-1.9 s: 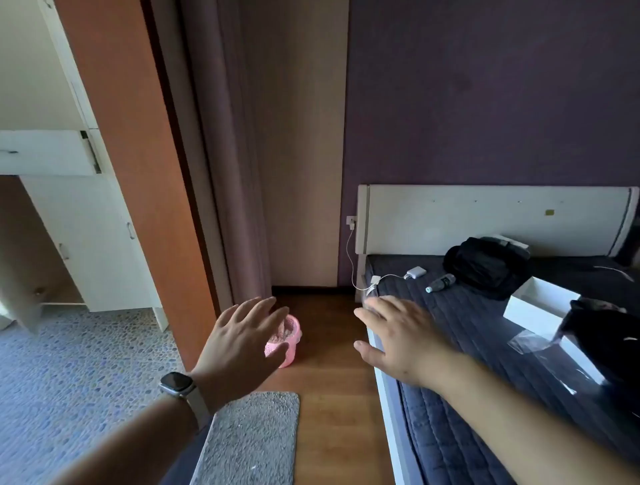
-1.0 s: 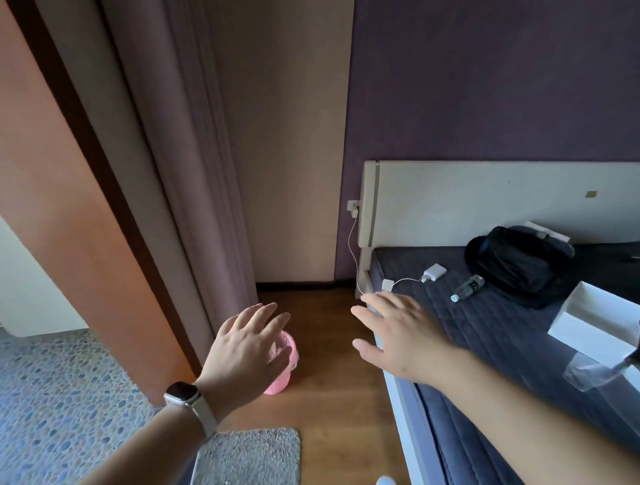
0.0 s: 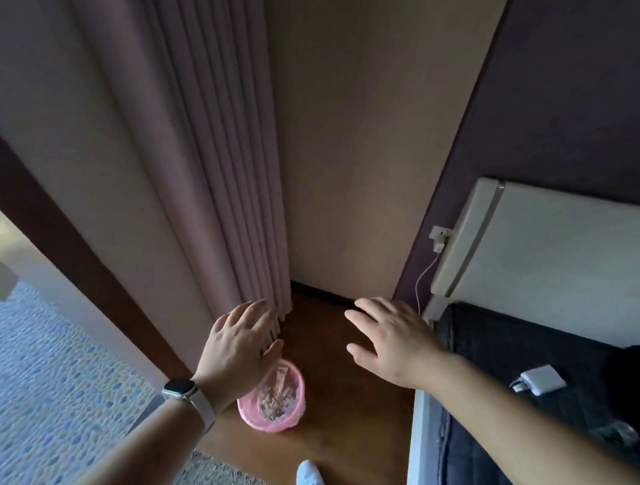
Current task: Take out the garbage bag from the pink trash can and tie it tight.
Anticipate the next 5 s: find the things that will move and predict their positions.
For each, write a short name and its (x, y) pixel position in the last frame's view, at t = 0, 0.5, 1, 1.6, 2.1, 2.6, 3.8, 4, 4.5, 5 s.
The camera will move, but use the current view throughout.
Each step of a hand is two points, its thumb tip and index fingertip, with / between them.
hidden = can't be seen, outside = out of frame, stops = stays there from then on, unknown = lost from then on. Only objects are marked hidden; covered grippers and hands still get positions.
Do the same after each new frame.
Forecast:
translucent white garbage bag with trash: (274, 399) (274, 399) (274, 399) (274, 399) (274, 399) (279, 395) (281, 417) (279, 420) (277, 426) (275, 418)
pink plastic trash can: (273, 399) (273, 399) (273, 399) (273, 399) (273, 399) (273, 393) (278, 417) (276, 420) (288, 394) (288, 394)
left hand: (279, 344)/(274, 314) (255, 297)/(248, 277) (259, 326)/(243, 316) (284, 393)/(276, 400) (301, 422)/(292, 429) (299, 421)/(299, 420) (268, 428)/(273, 428) (265, 426)/(269, 427) (277, 443)/(274, 446) (269, 431)/(269, 431)
right hand: (350, 345)/(352, 317) (309, 278)/(307, 261) (295, 288)/(287, 283) (300, 339)/(291, 334) (299, 377)/(295, 368) (301, 380)/(303, 380) (301, 401)/(303, 401) (300, 409)/(306, 408) (280, 386)/(278, 378) (273, 377)/(276, 380)

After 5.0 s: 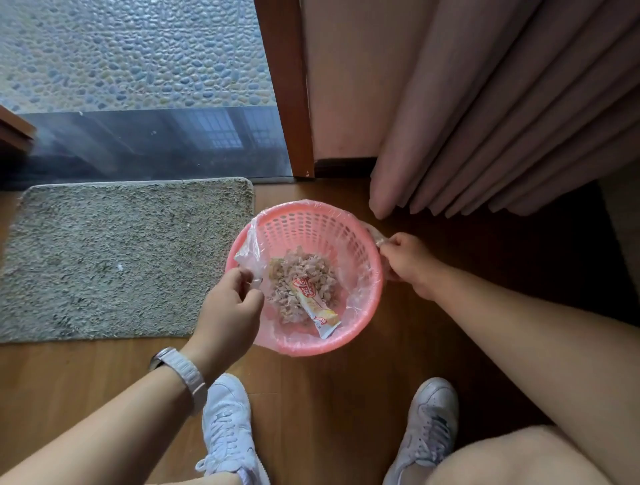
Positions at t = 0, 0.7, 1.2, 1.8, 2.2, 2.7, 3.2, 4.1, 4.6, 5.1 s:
translucent white garbage bag with trash: (305, 284) (349, 293) (352, 292) (350, 290) (364, 298) (365, 300) (371, 308) (344, 324) (341, 321) (346, 315)
left hand: (259, 287)/(262, 285) (310, 298)/(296, 289) (306, 241)/(301, 251) (321, 238)/(320, 249) (336, 290)/(300, 277) (337, 296)/(334, 288) (323, 297)/(321, 301) (304, 229)/(302, 223) (319, 239)/(342, 211) (324, 188)/(332, 209)
right hand: (377, 240)/(375, 249) (415, 260)/(423, 259) (412, 229)/(415, 241) (389, 241)/(390, 246) (413, 261)/(422, 257) (422, 277)/(422, 273) (439, 259)/(450, 277) (322, 241)/(307, 214) (301, 235)/(288, 228) (345, 207)/(336, 231)

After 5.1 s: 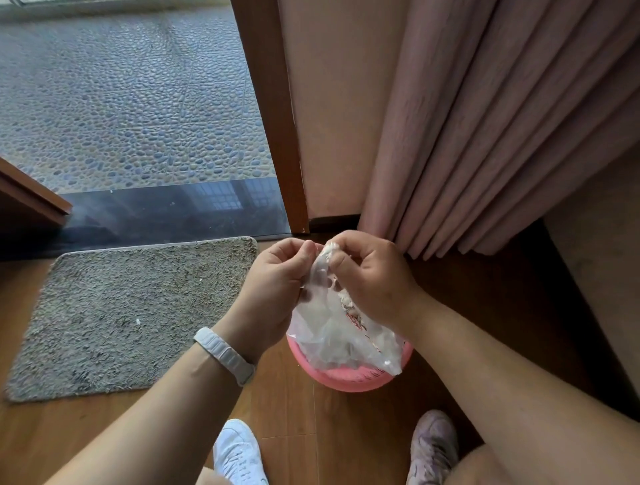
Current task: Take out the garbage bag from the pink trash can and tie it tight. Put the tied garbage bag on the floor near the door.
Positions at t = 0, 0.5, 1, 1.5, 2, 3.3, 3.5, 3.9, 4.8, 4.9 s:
translucent white garbage bag with trash: (338, 330) (349, 332) (350, 329) (352, 335) (344, 322) (376, 374) (354, 330) (352, 134) hidden hidden
left hand: (317, 242)/(323, 255) (353, 262)/(322, 256) (339, 266)/(323, 268) (339, 267)/(344, 262) (320, 250)/(327, 247) (378, 259)/(373, 238) (350, 207)/(330, 221) outside unknown
right hand: (331, 253)/(326, 268) (346, 244)/(350, 253) (343, 252)/(333, 258) (336, 298)/(330, 290) (333, 258)/(330, 254) (367, 223)/(370, 235) (340, 231)/(348, 200) (320, 106)/(319, 87) unknown

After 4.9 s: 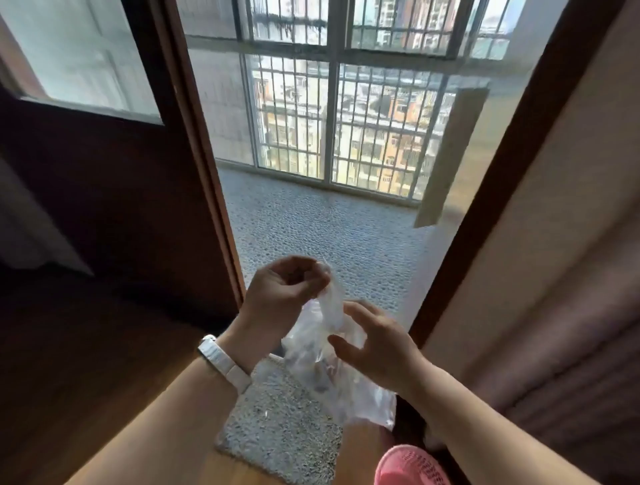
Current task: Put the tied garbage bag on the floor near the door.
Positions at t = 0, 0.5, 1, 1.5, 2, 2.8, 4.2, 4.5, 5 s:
translucent white garbage bag with trash: (330, 366) (149, 344) (47, 267) outside outside outside outside hidden hidden
left hand: (327, 279)/(327, 272) (114, 247)/(123, 241) (0, 201)/outside outside outside outside unknown
right hand: (329, 339)/(333, 307) (150, 309)/(160, 278) (38, 255)/(38, 236) outside outside outside unknown

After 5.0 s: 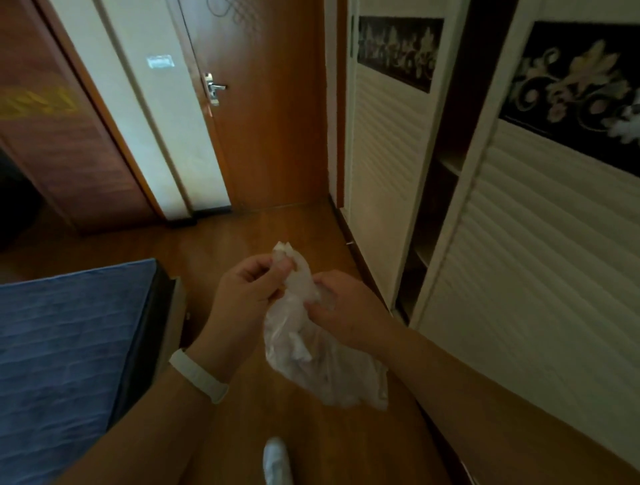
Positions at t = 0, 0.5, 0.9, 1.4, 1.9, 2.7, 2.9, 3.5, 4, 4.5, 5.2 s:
translucent white garbage bag with trash: (317, 352) (224, 207) (215, 170) (216, 126) (190, 120) (176, 117) (179, 120) (188, 157) (203, 197) stops
left hand: (286, 260)/(295, 263) (210, 160)/(215, 165) (201, 142)/(204, 141) (194, 106)/(198, 109) (175, 105)/(178, 106) (166, 105)/(167, 106) (170, 111)/(172, 112) (183, 149)/(183, 149) (199, 190)/(200, 190) (199, 189)/(200, 189) (178, 131)/(179, 128)
right hand: (301, 299)/(305, 282) (232, 195)/(238, 187) (217, 163)/(220, 160) (211, 127)/(213, 128) (188, 120)/(190, 122) (177, 119)/(179, 121) (181, 123)/(182, 124) (191, 161)/(192, 159) (206, 198)/(207, 198) (207, 190)/(209, 192) (184, 127)/(189, 129)

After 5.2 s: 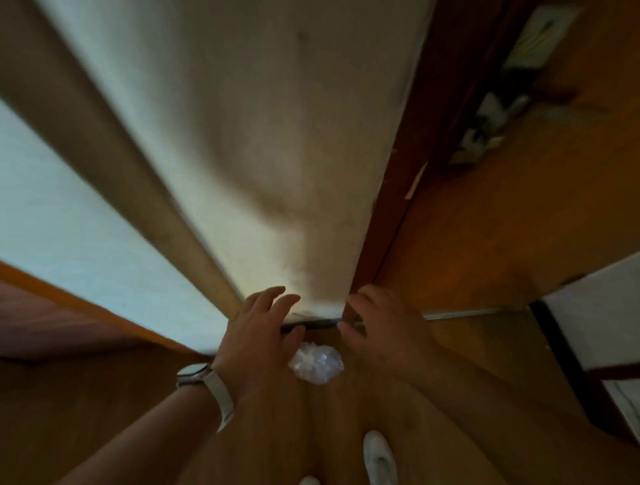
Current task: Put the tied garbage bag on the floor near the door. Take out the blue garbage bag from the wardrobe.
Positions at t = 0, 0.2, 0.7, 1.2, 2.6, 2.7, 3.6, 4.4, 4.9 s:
left hand: (303, 328)/(300, 293) (316, 332)/(310, 281) (623, 450)/(566, 303) unknown
right hand: (337, 319)/(342, 298) (374, 323)/(383, 286) outside unknown

